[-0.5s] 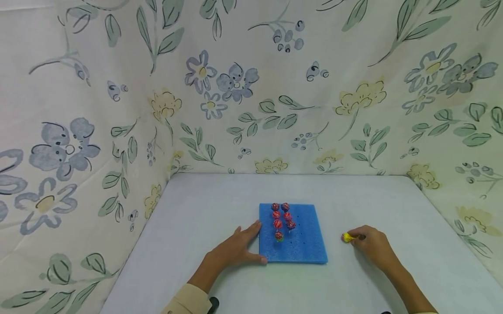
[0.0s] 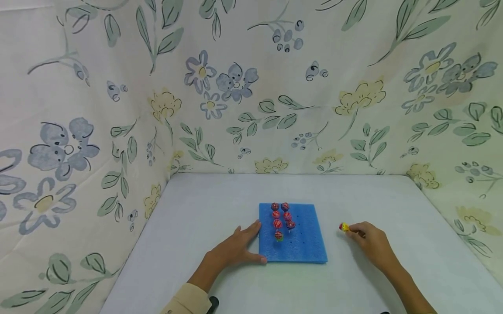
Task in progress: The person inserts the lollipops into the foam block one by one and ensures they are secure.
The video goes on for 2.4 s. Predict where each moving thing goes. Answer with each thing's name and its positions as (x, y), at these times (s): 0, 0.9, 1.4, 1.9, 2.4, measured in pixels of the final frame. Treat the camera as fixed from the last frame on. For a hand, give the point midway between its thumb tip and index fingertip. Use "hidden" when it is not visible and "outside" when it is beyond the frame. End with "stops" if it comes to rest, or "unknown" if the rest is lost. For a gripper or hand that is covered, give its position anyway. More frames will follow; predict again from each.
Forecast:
yellow and red wrapped lollipop: (344, 228) (325, 225) (313, 228) (300, 229) hidden
right hand: (349, 235) (325, 233) (311, 233) (297, 235) unknown

